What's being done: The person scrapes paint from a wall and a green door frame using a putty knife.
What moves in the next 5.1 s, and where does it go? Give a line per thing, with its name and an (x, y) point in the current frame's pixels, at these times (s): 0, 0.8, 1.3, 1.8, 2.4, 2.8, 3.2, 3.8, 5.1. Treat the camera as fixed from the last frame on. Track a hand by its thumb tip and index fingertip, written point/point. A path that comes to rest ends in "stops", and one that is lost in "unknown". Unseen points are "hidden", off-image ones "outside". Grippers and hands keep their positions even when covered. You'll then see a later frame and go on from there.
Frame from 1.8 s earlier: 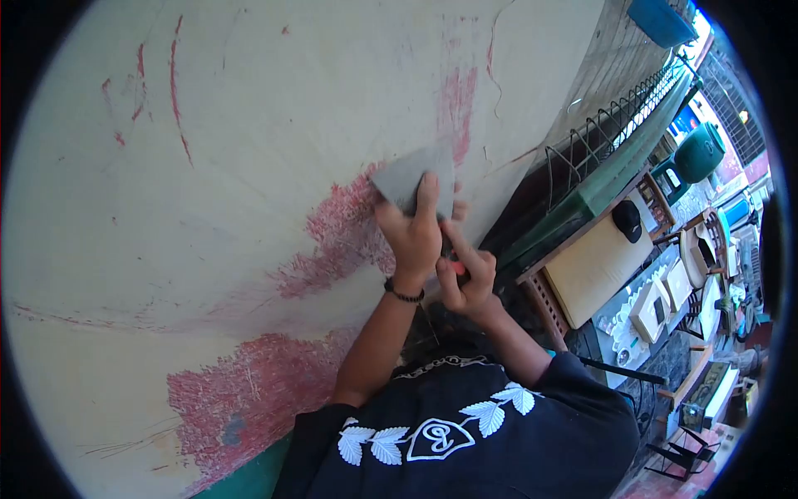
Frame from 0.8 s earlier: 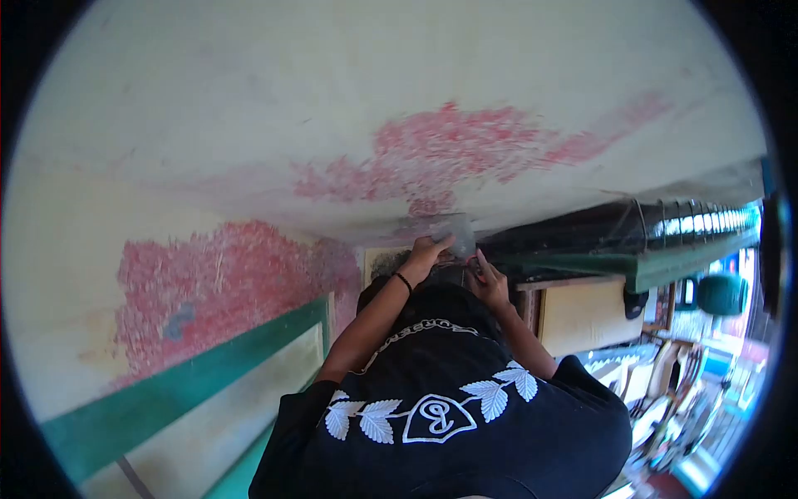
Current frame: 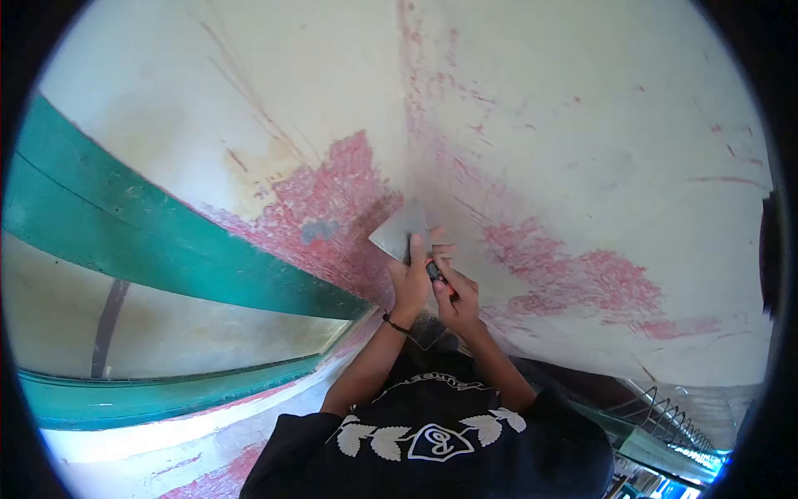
putty knife with orange and black handle: (419, 249) (401, 230) (403, 223) (397, 229) (392, 222) (389, 207) (390, 194) (387, 203) (389, 196)
left hand: (417, 234)/(433, 228) (398, 210)/(409, 216) (397, 201)/(407, 204) (390, 207)/(401, 210) (384, 199)/(399, 204) (377, 178)/(392, 184) (381, 171)/(402, 182) (377, 173)/(391, 181) (374, 168)/(383, 171)
right hand: (437, 283)/(440, 257) (417, 260)/(417, 233) (421, 254)/(419, 225) (417, 256)/(414, 226) (415, 252)/(412, 221) (412, 243)/(409, 207) (418, 237)/(413, 199) stops

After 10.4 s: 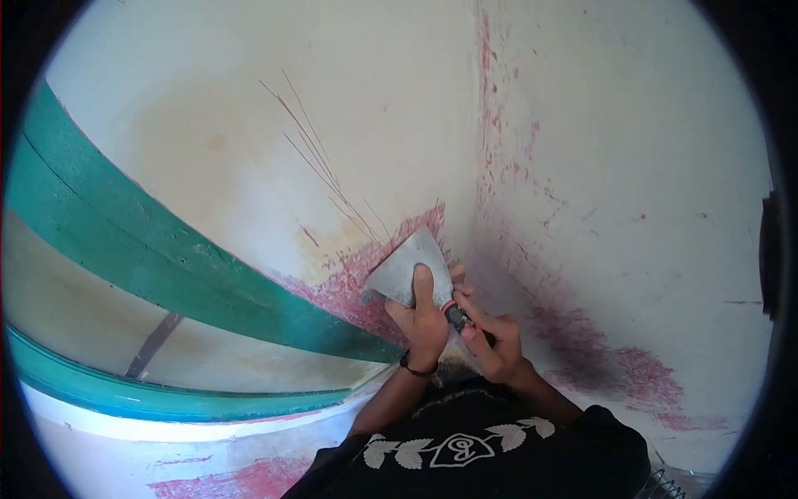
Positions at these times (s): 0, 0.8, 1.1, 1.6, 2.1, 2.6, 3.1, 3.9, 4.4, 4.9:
putty knife with orange and black handle: (434, 289) (396, 279) (384, 325) (323, 325) (314, 338) (312, 320) (307, 347) (264, 341) (121, 303) (113, 314)
left hand: (422, 258)/(436, 251) (377, 260)/(409, 257) (366, 303)/(385, 295) (298, 300)/(327, 280) (277, 313)/(315, 312) (276, 307)/(309, 322) (281, 319)/(310, 322) (232, 302)/(261, 286) (71, 229)/(127, 182) (67, 231)/(113, 198)
right hand: (469, 324)/(462, 286) (434, 325)/(428, 283) (412, 373)/(408, 323) (361, 387)/(353, 333) (352, 406)/(354, 349) (335, 390)/(353, 333) (344, 406)/(331, 356) (324, 409)/(293, 355) (221, 436)/(153, 314) (205, 436)/(149, 322)

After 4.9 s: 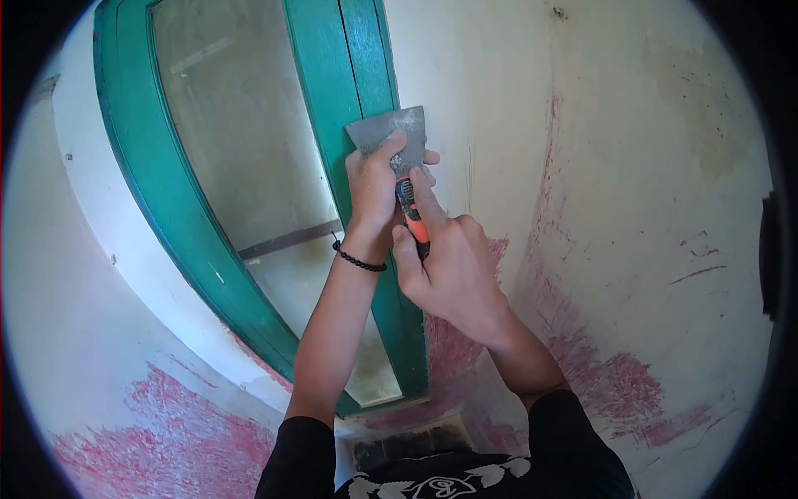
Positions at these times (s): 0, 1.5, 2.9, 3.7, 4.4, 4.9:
putty knife with orange and black handle: (400, 170) (417, 84) outside outside outside (429, 324)
left hand: (402, 130)/(418, 138) (411, 59)/(419, 61) outside outside outside (428, 297)/(436, 297)
right hand: (411, 235)/(424, 180) (437, 135)/(448, 93) outside/(424, 1) outside (432, 13)/(453, 1) (434, 358)/(443, 327)

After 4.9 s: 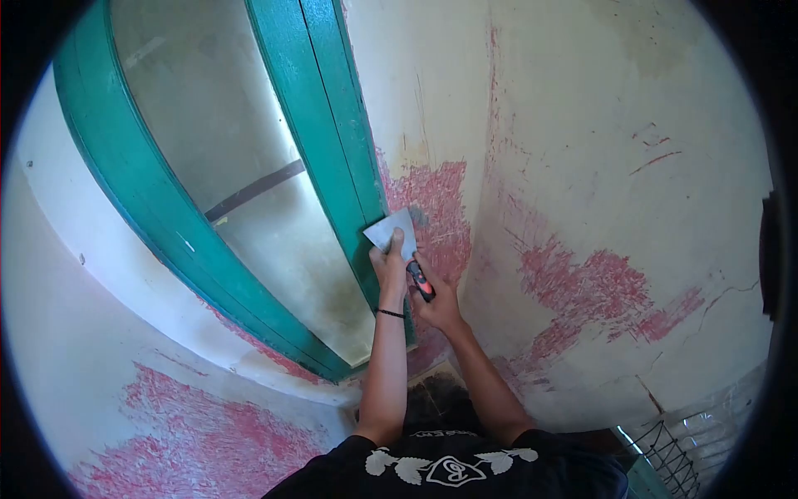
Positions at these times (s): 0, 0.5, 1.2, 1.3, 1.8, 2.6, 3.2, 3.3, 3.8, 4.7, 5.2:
putty knife with orange and black handle: (404, 252) (398, 175) (386, 189) (386, 187) (385, 189) (404, 226) (445, 240) (446, 241) (407, 222) (404, 214) (404, 194)
left hand: (397, 225)/(405, 226) (387, 144)/(391, 151) (375, 162)/(380, 166) (375, 161)/(380, 165) (374, 157)/(378, 162) (397, 203)/(402, 209) (434, 292)/(430, 286) (427, 289)/(422, 286) (399, 198)/(405, 197) (391, 185)/(403, 189) (390, 170)/(403, 176)
right hand: (415, 286)/(418, 252) (410, 218)/(415, 179) (406, 231)/(406, 191) (408, 232)/(407, 192) (402, 226)/(404, 184) (424, 265)/(422, 232) (459, 265)/(467, 246) (456, 264)/(462, 246) (421, 257)/(425, 227) (419, 253)/(422, 216) (422, 237)/(426, 198)

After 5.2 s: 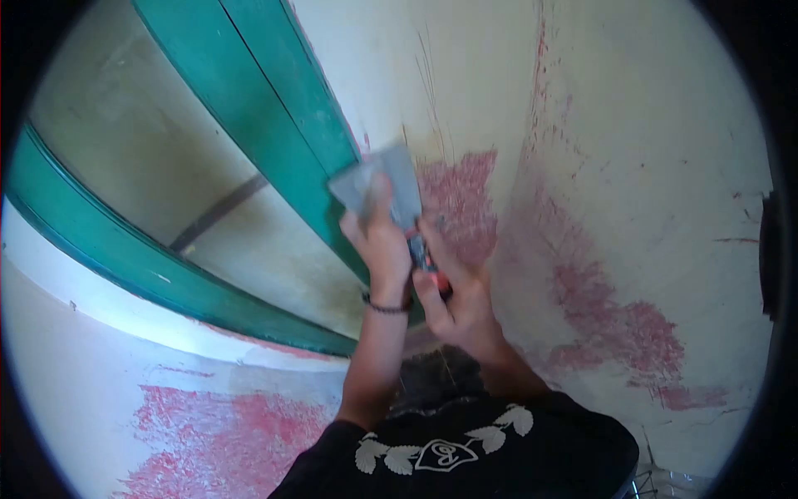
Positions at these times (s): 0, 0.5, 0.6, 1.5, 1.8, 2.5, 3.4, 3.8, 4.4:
putty knife with orange and black handle: (401, 216) (401, 214) (404, 232) (398, 231) (389, 218) (369, 170) (338, 83) outside outside
left hand: (382, 181)/(405, 182) (384, 181)/(405, 177) (384, 190)/(405, 184) (375, 185)/(389, 184) (366, 167)/(385, 165) (344, 130)/(367, 125) (308, 32)/(337, 28) outside outside
right hand: (425, 278)/(432, 225) (423, 283)/(428, 230) (423, 288)/(428, 236) (418, 280)/(421, 229) (412, 275)/(416, 218) (391, 255)/(401, 188) (367, 178)/(380, 100) (329, 59)/outside (342, 38)/outside

